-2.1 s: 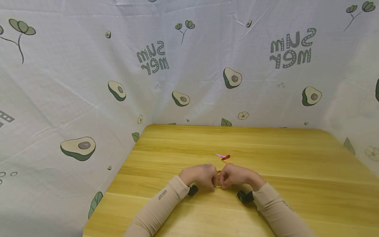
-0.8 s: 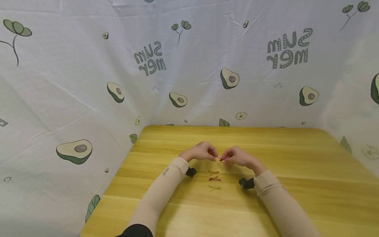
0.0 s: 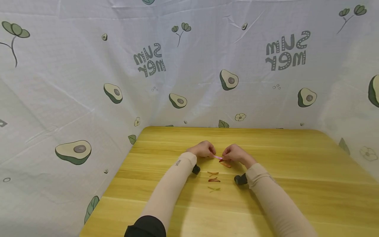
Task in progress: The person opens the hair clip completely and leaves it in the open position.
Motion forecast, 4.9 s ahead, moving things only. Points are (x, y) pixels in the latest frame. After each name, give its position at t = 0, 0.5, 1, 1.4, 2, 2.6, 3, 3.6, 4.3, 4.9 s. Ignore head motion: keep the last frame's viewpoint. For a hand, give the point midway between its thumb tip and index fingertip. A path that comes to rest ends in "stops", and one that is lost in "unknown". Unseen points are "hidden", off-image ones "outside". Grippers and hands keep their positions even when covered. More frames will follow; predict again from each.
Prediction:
pink hair clip: (217, 157) (217, 157) (218, 158) (218, 157) (218, 159) (219, 158) (220, 159) (221, 164) stops
left hand: (222, 157) (222, 158) (222, 158) (222, 158) (223, 159) (223, 158) (224, 160) (226, 165) stops
right hand: (231, 160) (230, 160) (230, 161) (230, 160) (230, 161) (230, 160) (230, 161) (232, 166) stops

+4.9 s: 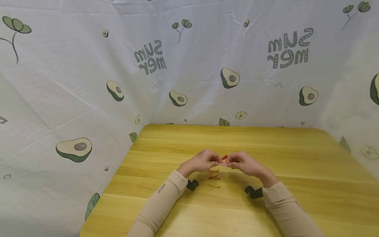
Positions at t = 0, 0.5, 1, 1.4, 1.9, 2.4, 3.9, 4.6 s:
pink hair clip: (224, 165) (226, 165) (228, 167) (229, 168) (228, 171) (228, 171) stops
left hand: (228, 165) (230, 167) (233, 169) (234, 170) (233, 172) (229, 174) (228, 176) (229, 162)
right hand: (235, 167) (238, 167) (239, 169) (240, 170) (240, 173) (240, 174) (239, 176) (240, 166)

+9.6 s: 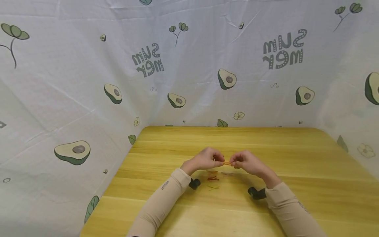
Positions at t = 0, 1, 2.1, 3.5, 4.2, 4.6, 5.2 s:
orange hair clip: (227, 163) (228, 174) (230, 178) stops
left hand: (231, 165) (232, 177) (229, 181) (227, 166) (223, 161) stops
right hand: (238, 166) (240, 176) (241, 182) (239, 167) (232, 155) stops

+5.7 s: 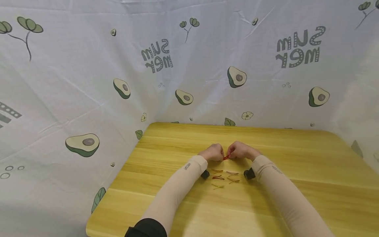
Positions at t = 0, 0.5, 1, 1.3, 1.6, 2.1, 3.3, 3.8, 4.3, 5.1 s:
red hair clip: (226, 158) (226, 158) (227, 157) (228, 156) (228, 157) (229, 159) (227, 165) (228, 166) (231, 172) (234, 183)
left hand: (228, 160) (229, 159) (231, 157) (232, 157) (232, 157) (233, 159) (231, 164) (232, 166) (235, 173) (236, 182)
right hand: (237, 158) (237, 159) (238, 159) (239, 159) (238, 159) (239, 161) (237, 167) (239, 168) (243, 176) (246, 186)

